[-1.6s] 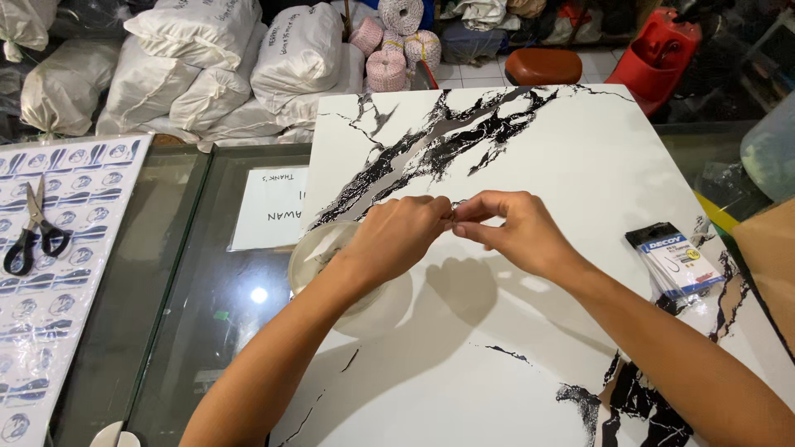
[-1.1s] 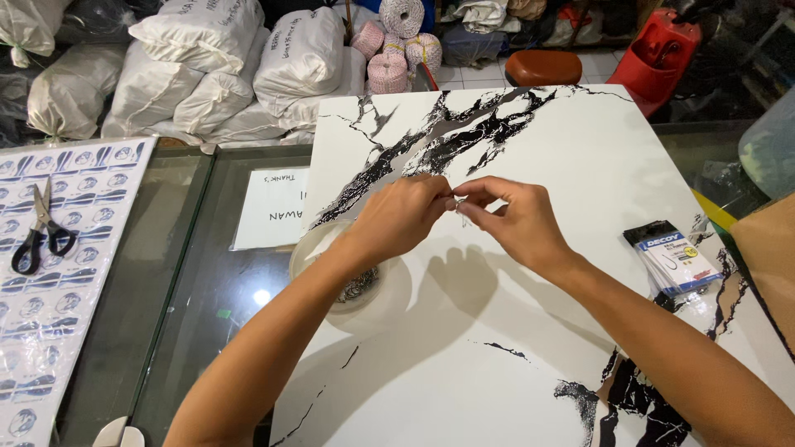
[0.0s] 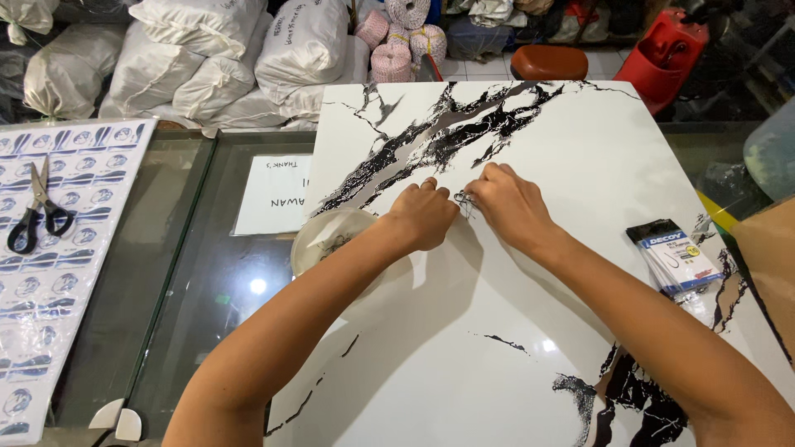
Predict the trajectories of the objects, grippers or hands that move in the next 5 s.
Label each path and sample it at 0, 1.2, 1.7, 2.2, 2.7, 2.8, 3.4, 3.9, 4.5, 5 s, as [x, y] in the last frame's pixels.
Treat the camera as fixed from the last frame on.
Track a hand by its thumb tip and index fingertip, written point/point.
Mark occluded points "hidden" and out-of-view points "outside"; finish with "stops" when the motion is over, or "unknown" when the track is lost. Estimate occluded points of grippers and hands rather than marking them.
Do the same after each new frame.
small bunch of metal fishing hooks: hidden hidden hidden hidden hidden hidden hidden [362, 211] [449, 250] [461, 277]
left hand: [433, 221]/[440, 215] [426, 209]/[446, 202] [442, 213]/[460, 193] [361, 206]/[382, 200] [306, 228]/[331, 198] [304, 226]/[331, 197] [305, 227]/[330, 202] [332, 175]/[362, 163] [439, 217]/[468, 220] [471, 251]/[491, 247]
right hand: [475, 195]/[472, 196] [478, 212]/[469, 195] [473, 217]/[476, 173] [431, 218]/[421, 200] [354, 262]/[361, 245] [352, 252]/[350, 239] [351, 233]/[337, 226] [373, 212]/[350, 194] [463, 225]/[446, 224] [492, 220]/[478, 216]

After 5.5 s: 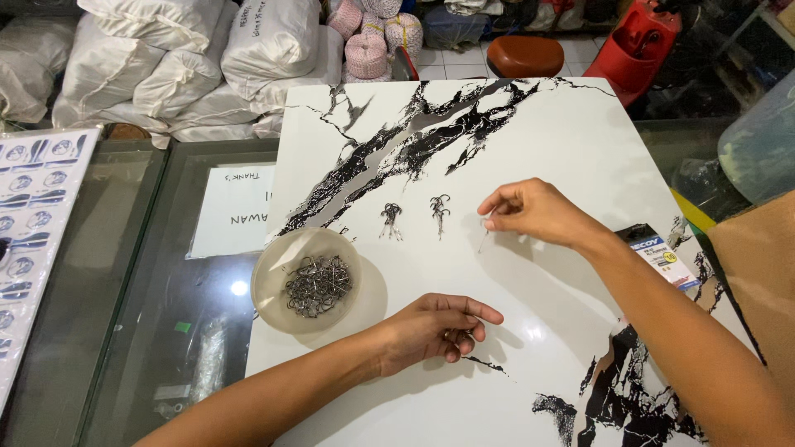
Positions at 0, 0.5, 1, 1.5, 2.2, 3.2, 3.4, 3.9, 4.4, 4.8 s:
small bunch of metal fishing hooks: [457, 335] [459, 335] [458, 339] [458, 336] [440, 286] [435, 283] [435, 281] [433, 282] [450, 311] [447, 312]
single metal fishing hook: [483, 235] [485, 224] [476, 218] [454, 209] [454, 209] hidden hidden hidden hidden hidden
single metal fishing hook: hidden hidden hidden hidden hidden [454, 258] [452, 260] [458, 239] [450, 227] [448, 205]
left hand: [474, 324]/[499, 323] [472, 323]/[500, 324] [471, 325]/[500, 326] [471, 324]/[499, 326] [449, 271]/[474, 261] [444, 259]/[462, 249] [442, 256]/[458, 251] [434, 255]/[454, 250] [459, 295]/[479, 282] [457, 297]/[477, 282]
right hand: [482, 226]/[477, 220] [498, 207]/[490, 211] [478, 204]/[473, 205] [466, 196]/[458, 197] [469, 224]/[460, 220] [464, 260]/[459, 253] [464, 259]/[454, 255] [465, 242]/[460, 236] [455, 229]/[451, 223] [451, 208]/[451, 200]

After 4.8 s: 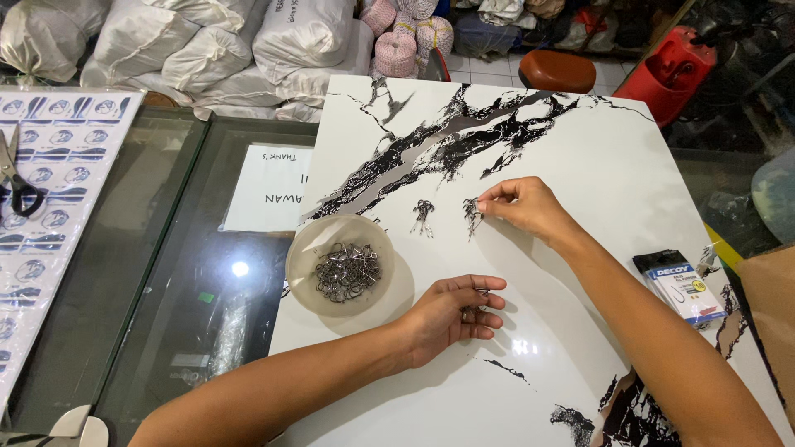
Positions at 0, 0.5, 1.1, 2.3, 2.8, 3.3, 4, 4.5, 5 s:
small bunch of metal fishing hooks: [471, 313] [468, 287] [465, 300] [487, 310] [485, 310] [467, 304] [471, 313] hidden hidden
single metal fishing hook: hidden hidden [491, 280] [481, 226] [486, 209] hidden hidden hidden hidden
left hand: [483, 300]/[503, 288] [467, 265]/[492, 261] [481, 280]/[500, 267] [490, 304]/[507, 285] [488, 305]/[507, 286] [472, 291]/[486, 273] [489, 302]/[498, 271] [493, 284]/[494, 294] [492, 283]/[489, 291]
right hand: [482, 212]/[481, 204] [486, 262]/[477, 251] [505, 281]/[498, 281] [482, 219]/[484, 219] [496, 200]/[490, 201] [506, 297]/[466, 272] [501, 281]/[499, 284] [498, 288]/[497, 288] [505, 278]/[498, 276]

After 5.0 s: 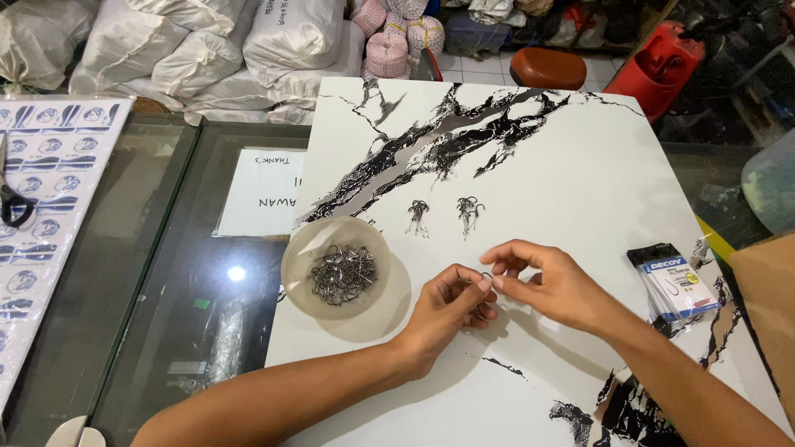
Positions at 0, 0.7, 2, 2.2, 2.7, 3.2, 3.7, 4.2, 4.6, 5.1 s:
single metal fishing hook: [487, 278] [484, 233] [481, 219] [481, 217] [480, 216] hidden hidden hidden hidden hidden
left hand: [486, 282]/[483, 289] [484, 295]/[486, 291] stops
right hand: [499, 276]/[492, 274] [488, 235]/[484, 231] [482, 205]/[481, 205] [488, 204]/[485, 203] [473, 196]/[470, 193] [471, 201]/[469, 204] [470, 203]/[461, 205] [489, 196]/[479, 198] [503, 191]/[492, 195] [518, 203]/[506, 211]

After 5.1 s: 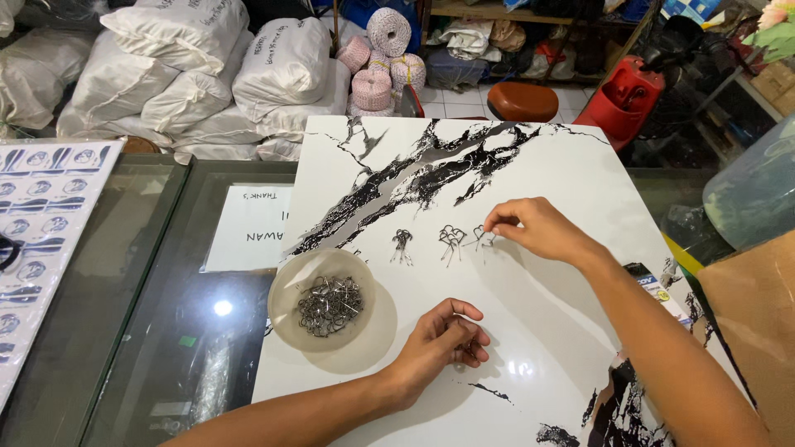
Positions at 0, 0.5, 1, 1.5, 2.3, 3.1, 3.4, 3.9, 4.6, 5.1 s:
single metal fishing hook: hidden hidden hidden hidden hidden hidden hidden hidden [485, 244] [507, 253]
right hand: [497, 229]/[487, 237] [492, 224]/[480, 220] [481, 233]/[470, 238] [487, 225]/[463, 231] [478, 226]/[458, 233] [493, 223]/[474, 225] [492, 227]/[476, 216] [485, 234]/[470, 233] [492, 238]/[491, 242] [509, 237]/[493, 246]

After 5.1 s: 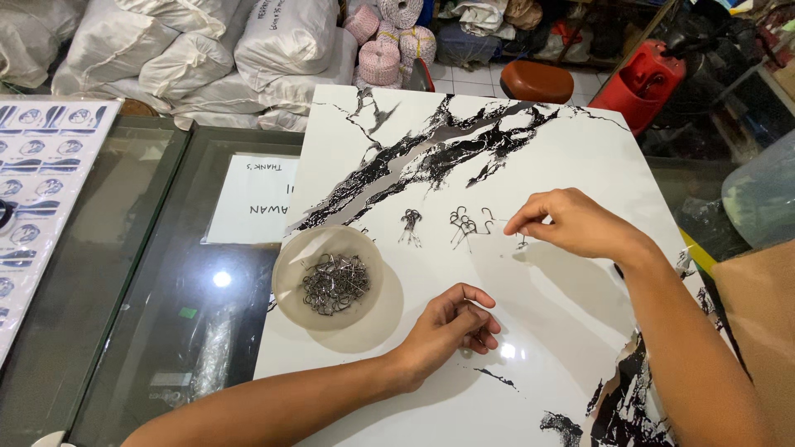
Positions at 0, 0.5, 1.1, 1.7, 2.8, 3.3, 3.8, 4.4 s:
single metal fishing hook: [520, 241] [505, 273] [487, 286] [491, 289] [491, 290] [491, 290] [490, 289] [480, 285]
single metal fishing hook: [488, 219] [488, 219] [488, 219] [487, 224] [476, 234] [475, 236] hidden hidden
left hand: [481, 312]/[490, 310] [476, 307]/[479, 273] [483, 296]/[495, 307] [488, 300]/[498, 314] [486, 301]/[497, 315] [485, 301]/[498, 316] [486, 303]/[497, 315] [479, 293]/[493, 301]
right hand: [524, 224]/[506, 233] [503, 257]/[498, 262] [493, 240]/[479, 238] [489, 224]/[477, 205] [479, 219]/[474, 218] [467, 215]/[463, 215] [472, 212]/[456, 214] [484, 283]/[474, 280]

